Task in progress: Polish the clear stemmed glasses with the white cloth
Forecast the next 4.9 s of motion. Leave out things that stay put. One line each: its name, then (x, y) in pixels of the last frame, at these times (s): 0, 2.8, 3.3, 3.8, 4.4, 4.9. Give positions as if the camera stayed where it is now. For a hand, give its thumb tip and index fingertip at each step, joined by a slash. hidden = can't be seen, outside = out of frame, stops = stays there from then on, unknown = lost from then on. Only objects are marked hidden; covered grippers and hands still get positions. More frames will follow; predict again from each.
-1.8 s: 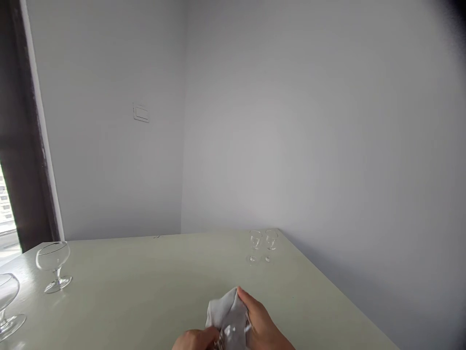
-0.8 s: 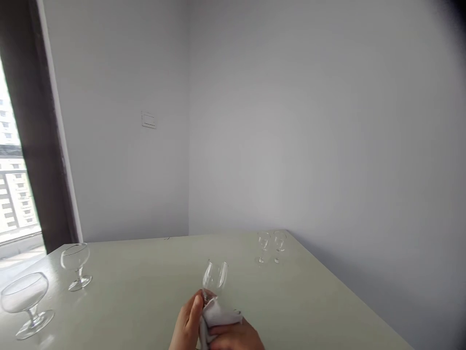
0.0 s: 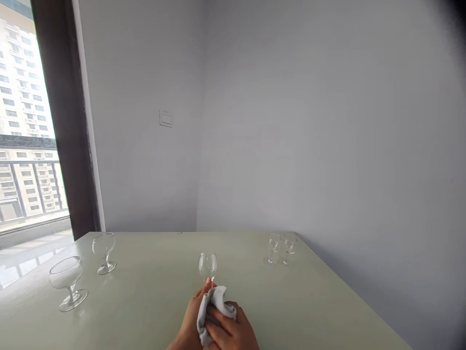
white cloth: (214, 309) (208, 334) (219, 321) (234, 306) (226, 313) (238, 313)
clear stemmed glass: (208, 273) (303, 251) stops
clear stemmed glass: (68, 282) (65, 281) (144, 274) (210, 274) (219, 291) (229, 300)
left hand: (213, 279)/(215, 297) (89, 277)/(57, 286) (147, 281)/(149, 280) (201, 284)/(205, 287) (202, 298)/(215, 286) (215, 305)/(225, 290)

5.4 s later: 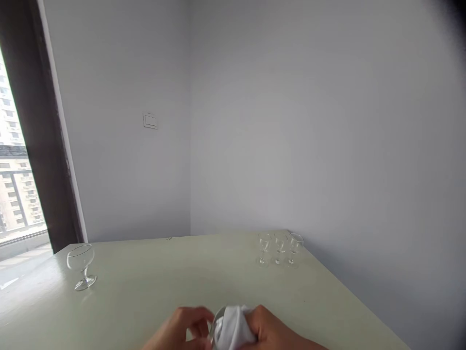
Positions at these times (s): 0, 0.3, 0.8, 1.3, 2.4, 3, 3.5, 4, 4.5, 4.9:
white cloth: (234, 329) (215, 301) (211, 292) (214, 301) (211, 265) (212, 270) (213, 273) (210, 271) (212, 306) (214, 290)
clear stemmed glass: (217, 329) (209, 274) (198, 283) (203, 292) (196, 269) (215, 274) (199, 273) (209, 272) (199, 265) (203, 266)
left hand: (213, 346)/(215, 339) (200, 276)/(211, 272) (198, 280)/(197, 292) (202, 303)/(193, 313) (201, 279)/(206, 277) (211, 287)/(223, 295) (203, 278)/(208, 283) (193, 279)/(204, 303) (196, 271)/(199, 267) (201, 271)/(205, 265)
right hand: outside (225, 268)/(224, 280) (212, 300)/(214, 302) (223, 319)/(218, 320) (198, 292)/(200, 263) unknown

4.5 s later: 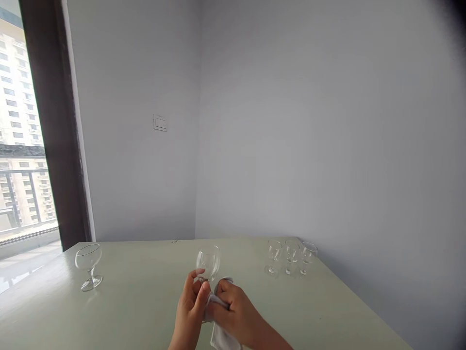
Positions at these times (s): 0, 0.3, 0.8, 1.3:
white cloth: (221, 319) (223, 300) (213, 323) (198, 308)
clear stemmed glass: (208, 272) (212, 274) (205, 276) (192, 275)
left hand: (204, 279)/(207, 274) (210, 278)/(213, 272) (209, 276)/(208, 269) (201, 277)/(192, 270)
right hand: (211, 300)/(226, 315) (225, 279)/(215, 295) (212, 293)/(204, 299) (200, 328)/(194, 309)

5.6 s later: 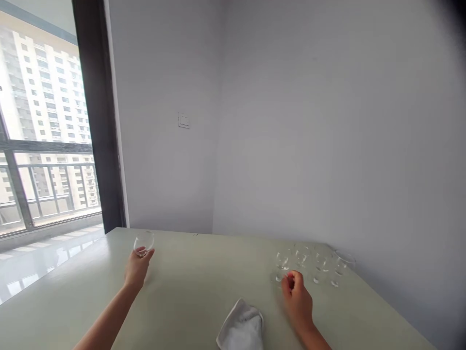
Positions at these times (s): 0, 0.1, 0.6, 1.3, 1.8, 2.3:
white cloth: (241, 329) (241, 329) (231, 325) (235, 306) (231, 314) (240, 313)
clear stemmed glass: (143, 248) (153, 248) (201, 256) (213, 291) (223, 300) (231, 298)
left hand: (158, 248)/(152, 248) (162, 248)/(156, 249) (204, 262)/(202, 253) (219, 293)/(212, 273) (221, 304)/(222, 283) (232, 309)/(231, 296)
right hand: (283, 277)/(284, 278) (275, 280)/(275, 282) (240, 338)/(237, 346) (238, 295)/(228, 296) (231, 336)/(222, 310) (246, 324)/(242, 319)

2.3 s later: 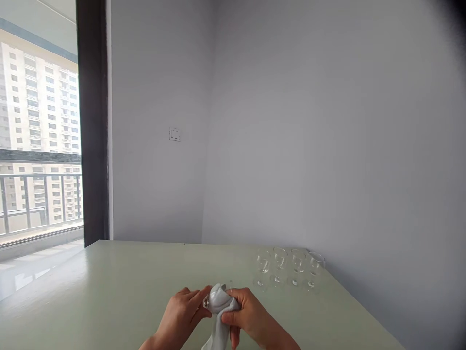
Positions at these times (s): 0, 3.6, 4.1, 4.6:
white cloth: (219, 313) (202, 303) (194, 341) (196, 326)
clear stemmed glass: (212, 300) hidden (194, 299) (180, 294)
right hand: (222, 319)/(220, 316) (196, 327)/(191, 306) (199, 336)/(204, 344) (192, 339)/(184, 342)

